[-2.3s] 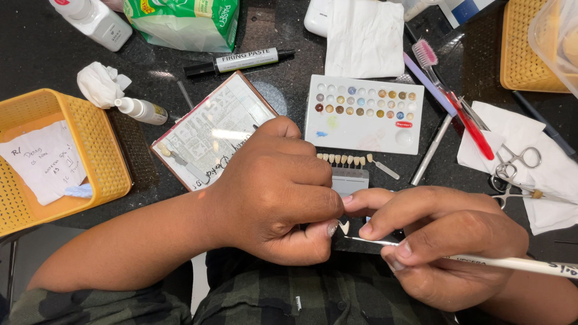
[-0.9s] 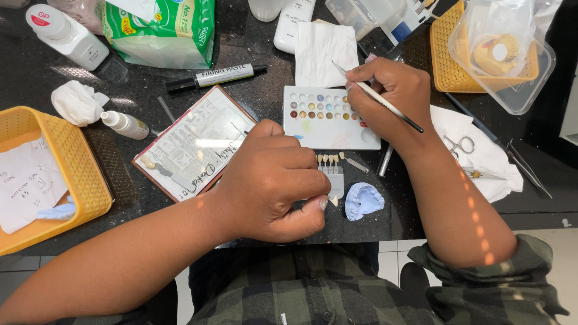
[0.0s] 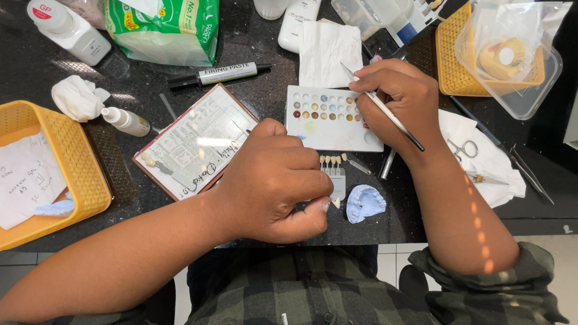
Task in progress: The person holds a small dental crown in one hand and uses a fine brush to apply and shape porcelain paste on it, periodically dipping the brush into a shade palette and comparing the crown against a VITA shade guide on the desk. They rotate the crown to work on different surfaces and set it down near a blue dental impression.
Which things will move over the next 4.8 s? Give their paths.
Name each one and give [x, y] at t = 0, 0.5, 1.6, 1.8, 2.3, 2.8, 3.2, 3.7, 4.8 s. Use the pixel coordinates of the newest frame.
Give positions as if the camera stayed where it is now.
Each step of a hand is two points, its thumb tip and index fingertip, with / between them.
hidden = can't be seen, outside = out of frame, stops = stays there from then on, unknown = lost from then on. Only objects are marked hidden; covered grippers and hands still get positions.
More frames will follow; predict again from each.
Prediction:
fine white-handled brush: [383, 107] [393, 103] [538, 106] [492, 118] [473, 192] [479, 193] [459, 193] [453, 192] [446, 190]
small ivory dental crown: [336, 203] [338, 201] [404, 128] [380, 138] [375, 178] [376, 174] [366, 172] [362, 169] [356, 171]
left hand: [320, 210]/[311, 201] [322, 207]/[313, 200] [384, 133]/[394, 122] [364, 142]/[374, 132] [364, 185]/[370, 172] [367, 183]/[371, 168] [355, 179]/[358, 166] [350, 177]/[351, 165] [348, 175]/[341, 168]
right hand: [363, 94]/[357, 87] [366, 88]/[363, 80] [469, 101]/[478, 86] [432, 123]/[436, 111] [413, 191]/[421, 176] [407, 186]/[421, 171] [394, 185]/[404, 177] [391, 190]/[397, 177] [385, 184]/[390, 171]

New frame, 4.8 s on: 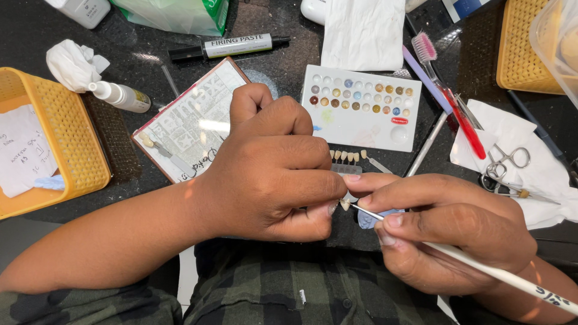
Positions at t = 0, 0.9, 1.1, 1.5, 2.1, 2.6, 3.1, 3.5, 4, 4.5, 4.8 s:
fine white-handled brush: [465, 258] [453, 258] [451, 260] [448, 263] [442, 279] [440, 276] [430, 276] [436, 282] [465, 294] [477, 305] [476, 305]
small ivory dental crown: [345, 204] [339, 199] [338, 201] [337, 200] [337, 202] [336, 202] [336, 202] [334, 204] [344, 219] [349, 222] [353, 223]
left hand: [334, 208]/[325, 196] [329, 201]/[319, 192] [327, 201]/[318, 193] [328, 201]/[318, 194] [329, 205]/[314, 199] [327, 205]/[309, 198] [329, 204]/[309, 196] [327, 207]/[309, 200] [337, 226]/[330, 210] [339, 229]/[339, 209] [342, 234]/[343, 210]
right hand: [382, 227]/[390, 215] [374, 230]/[382, 220] [374, 234]/[380, 222] [368, 229]/[375, 222] [362, 237]/[376, 234] [360, 234]/[374, 230] [356, 238]/[369, 225] [358, 243]/[370, 234] [379, 255]/[394, 237] [380, 259]/[395, 241] [377, 254]/[401, 244]

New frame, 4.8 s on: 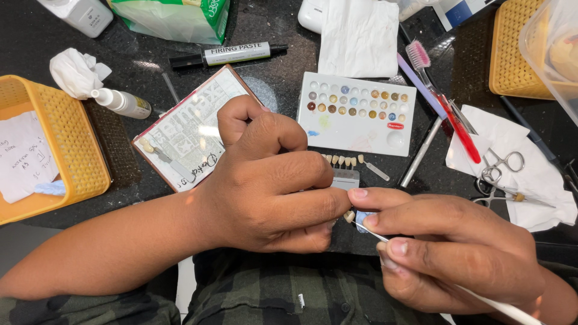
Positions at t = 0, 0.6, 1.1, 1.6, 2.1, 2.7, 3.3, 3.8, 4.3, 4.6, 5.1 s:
fine white-handled brush: [465, 289] [466, 292] [478, 297] [479, 296] [519, 297] [502, 302] [493, 293] [494, 293] [498, 288] [496, 282] [510, 289]
small ivory dental crown: [350, 216] [349, 218] [352, 227] [351, 227] [368, 233] [366, 228] [366, 220] [367, 221] [366, 217] [368, 217] [371, 220]
left hand: [340, 226]/[340, 204] [334, 227]/[339, 206] [346, 241]/[345, 214] [341, 238]/[342, 215] [339, 222]/[366, 225] [338, 201]/[369, 212] [340, 198]/[366, 204] [340, 198]/[366, 204] [339, 193]/[361, 199] [343, 190]/[365, 202] [347, 192]/[367, 203]
right hand: [373, 246]/[394, 233] [375, 254]/[392, 236] [382, 257]/[407, 244] [383, 257]/[408, 246] [431, 256]/[443, 245] [408, 265]/[419, 247] [403, 261]/[411, 244] [398, 257]/[413, 236] [404, 250]/[415, 230] [405, 251]/[419, 232] [417, 258]/[427, 240]

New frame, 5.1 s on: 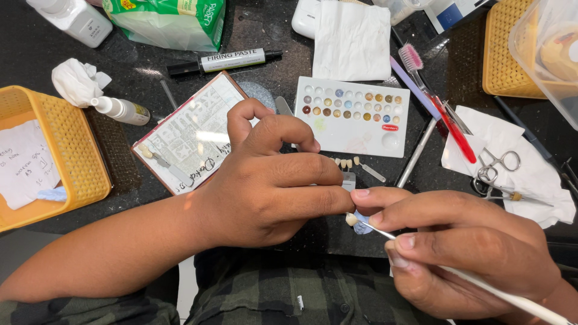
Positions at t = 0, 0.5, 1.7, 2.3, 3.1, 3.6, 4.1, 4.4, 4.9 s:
fine white-handled brush: [470, 279] [473, 283] [452, 284] [444, 292] [455, 288] [450, 289] [451, 288] [441, 280] [444, 281]
right hand: [392, 253]/[397, 236] [394, 261]/[398, 241] [377, 256]/[390, 233] [367, 266]/[380, 244] [380, 253]/[393, 238] [373, 255]/[386, 242] [377, 253]/[391, 242] [362, 247]/[375, 237] [369, 250]/[380, 239]

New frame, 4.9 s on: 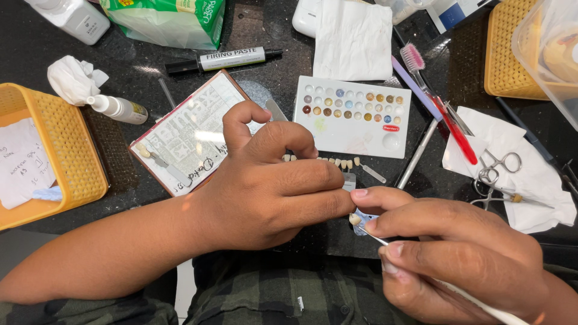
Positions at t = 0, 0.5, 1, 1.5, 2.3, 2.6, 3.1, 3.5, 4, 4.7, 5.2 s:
fine white-handled brush: [459, 291] [466, 292] [487, 302] [491, 300] [487, 301] [485, 304] [497, 301] [502, 308] [503, 306] [515, 313] [534, 295]
small ivory dental crown: [354, 218] [354, 218] [357, 224] [358, 225] [358, 228] [358, 226] [361, 224] [359, 230] [361, 230] [364, 231] [370, 223]
left hand: [333, 196]/[348, 204] [334, 197]/[347, 203] [335, 197]/[354, 208] [334, 200]/[354, 209] [334, 200]/[354, 211] [334, 202]/[356, 209] [335, 200]/[358, 207] [331, 200]/[355, 214] [336, 202]/[357, 215] [335, 201]/[359, 215] [334, 197]/[373, 207]
right hand: [375, 255]/[388, 244] [382, 251]/[393, 243] [394, 258]/[408, 248] [397, 257]/[413, 243] [396, 265]/[412, 248] [389, 263]/[405, 253] [394, 258]/[414, 246] [407, 272]/[421, 260] [407, 277]/[419, 261] [410, 277]/[419, 262] [432, 268]/[443, 249]

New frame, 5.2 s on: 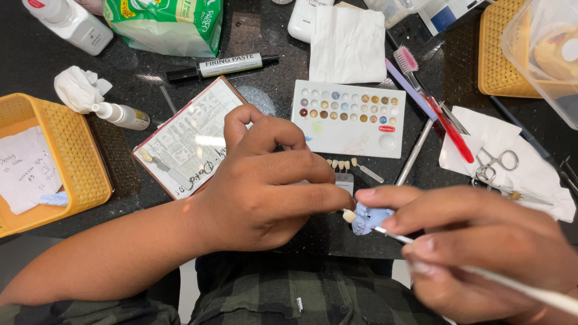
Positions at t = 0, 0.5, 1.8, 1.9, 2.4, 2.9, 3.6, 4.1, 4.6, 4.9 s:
fine white-handled brush: [483, 273] [511, 109] [408, 103] [408, 104] [410, 74] [380, 74] [374, 76] [386, 76] [483, 91] [436, 88]
small ivory dental crown: [349, 216] [329, 171] [327, 130] [327, 131] [318, 124] [319, 127] [316, 126] [315, 122] [292, 120] [279, 118]
left hand: [318, 193]/[350, 201] [331, 167]/[340, 152] [323, 141]/[330, 126] [324, 142]/[331, 125] [317, 137]/[324, 120] [317, 136]/[323, 122] [313, 137]/[320, 121] [312, 132]/[321, 116] [294, 130]/[303, 118] [282, 129]/[291, 118]
right hand: [403, 254]/[408, 236] [416, 92]/[432, 88] [356, 103]/[367, 94] [356, 105]/[367, 96] [392, 68]/[390, 55] [375, 72]/[366, 54] [366, 79]/[356, 61] [376, 76]/[365, 63] [432, 65]/[451, 62] [394, 62]/[401, 48]

